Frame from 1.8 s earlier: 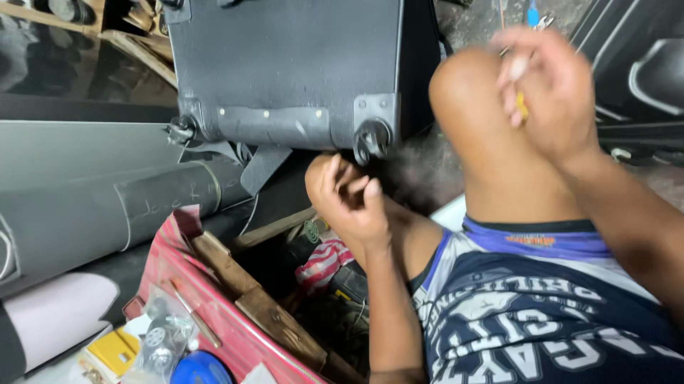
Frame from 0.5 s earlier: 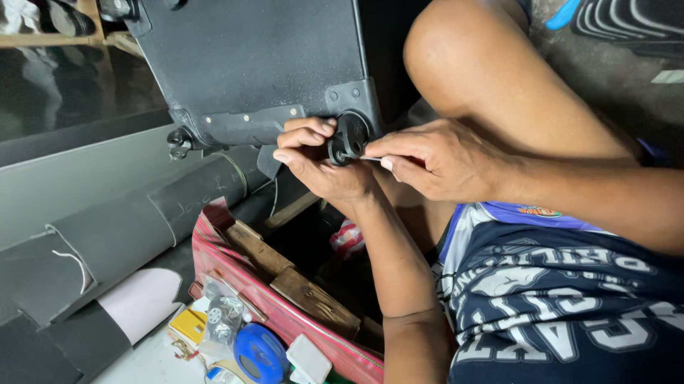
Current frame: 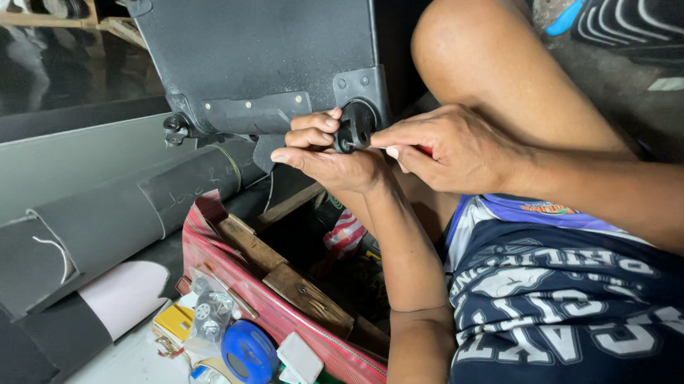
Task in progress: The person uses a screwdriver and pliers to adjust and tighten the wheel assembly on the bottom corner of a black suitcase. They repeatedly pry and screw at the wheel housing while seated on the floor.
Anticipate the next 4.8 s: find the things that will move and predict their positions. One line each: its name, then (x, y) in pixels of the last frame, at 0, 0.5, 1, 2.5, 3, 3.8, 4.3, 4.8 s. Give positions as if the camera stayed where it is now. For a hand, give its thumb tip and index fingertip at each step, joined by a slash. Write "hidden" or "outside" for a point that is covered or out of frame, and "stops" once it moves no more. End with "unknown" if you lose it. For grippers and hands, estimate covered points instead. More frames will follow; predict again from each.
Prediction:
red-handled screwdriver: (411, 149) (405, 147) hidden (419, 121) (403, 120) (403, 82) (387, 123) (405, 103)
black suitcase caster wheel: (354, 128) (357, 123) (359, 128) (347, 115) (351, 120) (355, 131) (350, 123) (352, 122)
left hand: (279, 163)/(320, 144) (280, 154)/(323, 139) (277, 150)/(325, 143) (377, 115)/(334, 85) (314, 123)/(339, 110) (311, 120)/(346, 119) (311, 108)/(342, 113) (296, 116)/(338, 106)
right hand: (401, 151)/(377, 140) (393, 149)/(380, 143) (396, 159)/(383, 149) (411, 127)/(386, 102) (400, 123)/(371, 113) (404, 98)/(371, 113) (406, 118)/(369, 113) (407, 111)/(371, 110)

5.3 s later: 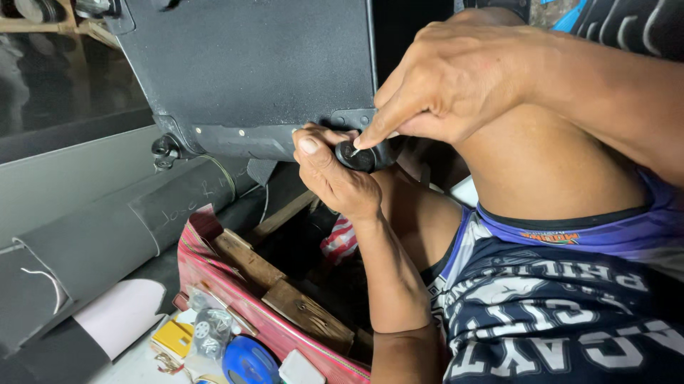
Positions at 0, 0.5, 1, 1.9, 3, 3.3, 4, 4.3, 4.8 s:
red-handled screwdriver: (390, 130) (385, 151) (410, 141) (391, 154) (402, 144) (401, 133) (419, 109) (427, 99) (439, 83)
black suitcase caster wheel: (356, 155) (347, 145) (356, 145) (352, 151) (353, 145) (355, 142) (367, 135) (362, 135) (364, 141)
left hand: (302, 143)/(338, 145) (294, 140)/(333, 138) (304, 151)/(333, 140) (306, 149)/(339, 149) (301, 152)/(342, 137) (305, 142)/(340, 132) (323, 131)/(361, 110) (320, 135)/(355, 107) (318, 138)/(364, 112)
right hand: (405, 129)/(369, 145) (401, 155)/(361, 141) (400, 144)/(378, 130) (404, 166)/(373, 141) (404, 145)/(365, 144) (405, 136)/(362, 133) (441, 139)/(394, 115) (429, 127)/(394, 110) (437, 82)/(411, 88)

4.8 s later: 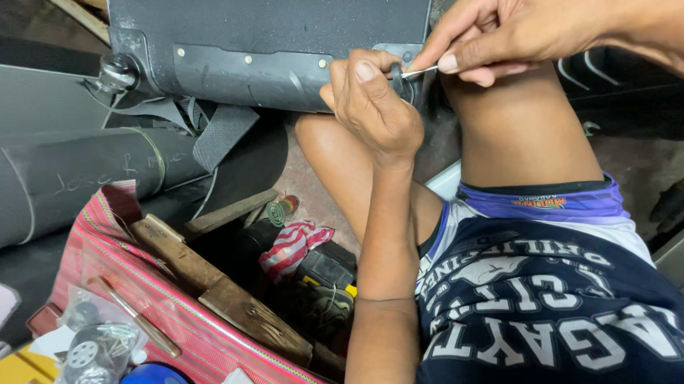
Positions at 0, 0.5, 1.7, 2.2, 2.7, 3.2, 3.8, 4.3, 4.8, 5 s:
red-handled screwdriver: (451, 65) hidden (477, 47) (490, 6) (471, 15) (447, 27) (451, 100) (435, 110) (433, 109) (441, 98)
black suitcase caster wheel: (401, 82) (403, 80) (400, 78) (391, 71) (380, 75) (369, 71) (375, 76) (364, 99) (373, 99) (380, 97)
left hand: (367, 62)/(399, 62) (372, 58)/(402, 60) (369, 60)/(398, 60) (363, 63)/(388, 50) (348, 62)/(371, 54) (345, 64)/(358, 44) (349, 61)/(370, 53) (323, 90)/(329, 73) (322, 90)/(354, 83) (325, 72)/(360, 86)
right hand: (452, 61)/(423, 68) (470, 86)/(431, 70) (485, 49)/(447, 53) (487, 13)/(459, 25) (427, 64)/(391, 60) (451, 53)/(411, 28) (448, 108)/(424, 82) (425, 114)/(405, 96) (427, 117)/(398, 95) (435, 107)/(399, 99)

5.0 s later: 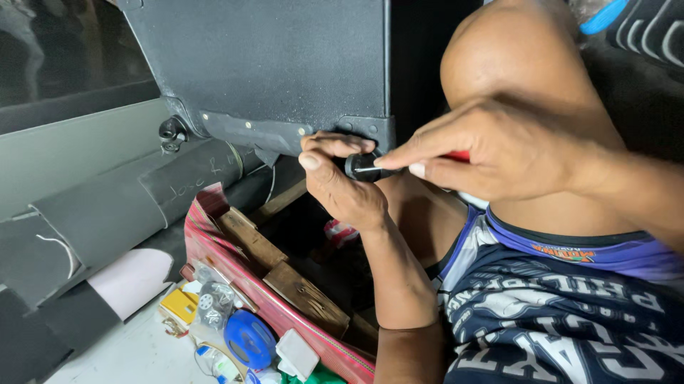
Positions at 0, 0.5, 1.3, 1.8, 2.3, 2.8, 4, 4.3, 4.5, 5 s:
red-handled screwdriver: (430, 160) (401, 170) (465, 148) (476, 153) (465, 142) hidden (475, 130) (442, 145) (448, 146) hidden
black suitcase caster wheel: (363, 167) (363, 162) (378, 160) (378, 159) (382, 152) (385, 160) (375, 154) (372, 155) (381, 154) (373, 153)
left hand: (302, 163)/(347, 152) (314, 150)/(362, 142) (331, 152)/(380, 131) (330, 155)/(378, 129) (336, 134)/(377, 129) (343, 134)/(378, 133) (330, 146)/(370, 124) (329, 148)/(372, 128) (334, 135)/(375, 128) (334, 135)/(373, 128)
right hand: (423, 169)/(384, 165) (443, 194)/(396, 168) (457, 161)/(420, 143) (474, 160)/(434, 136) (454, 152)/(408, 136) (471, 143)/(426, 133) (473, 137)/(440, 113) (437, 157)/(403, 131) (441, 156)/(396, 144) (466, 178)/(426, 152)

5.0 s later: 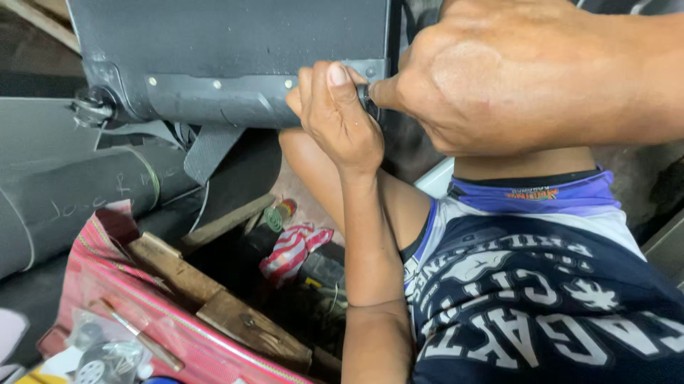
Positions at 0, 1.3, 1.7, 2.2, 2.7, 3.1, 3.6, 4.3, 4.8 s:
red-handled screwdriver: hidden (465, 36) (464, 27) (462, 15) (412, 87) (398, 89) stops
black suitcase caster wheel: (366, 98) (372, 97) (367, 93) (355, 97) (355, 96) (355, 100) (354, 98) (346, 80) (359, 83)
left hand: (338, 66)/(363, 81) (335, 76)/(373, 70) (335, 74)/(370, 65) (369, 101)/(338, 55) (367, 111)/(337, 78) (367, 110)/(343, 80) (368, 98)/(346, 75) (350, 68)/(341, 56) (372, 72)/(344, 55)
right hand: (451, 112)/(411, 99) (451, 70)/(408, 60) (453, 78)/(397, 51) (469, 24)/(417, 25) (421, 93)/(391, 77) (424, 89)/(376, 81) (422, 97)/(373, 82) (375, 109)/(361, 95) (412, 100)/(385, 87)

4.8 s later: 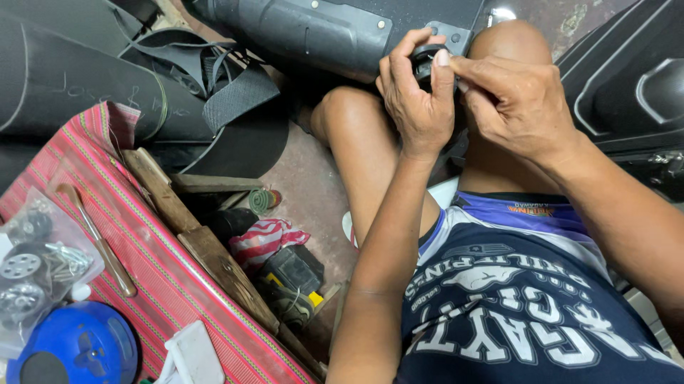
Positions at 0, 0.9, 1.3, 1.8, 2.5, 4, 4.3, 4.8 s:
black suitcase caster wheel: (429, 63) (425, 61) (427, 63) (431, 61) (427, 55) (423, 56) (426, 47) (430, 39)
left hand: (445, 55)/(425, 38) (441, 54)/(423, 38) (442, 54)/(424, 38) (444, 54)/(430, 38) (431, 44)/(429, 30) (434, 49)/(424, 33) (440, 42)/(431, 27) (442, 42)/(430, 26)
right hand: (469, 84)/(453, 67) (469, 78)/(440, 59) (479, 78)/(444, 55) (472, 78)/(443, 58) (444, 75)/(434, 58) (446, 81)/(430, 58) (454, 76)/(435, 55) (453, 76)/(437, 56)

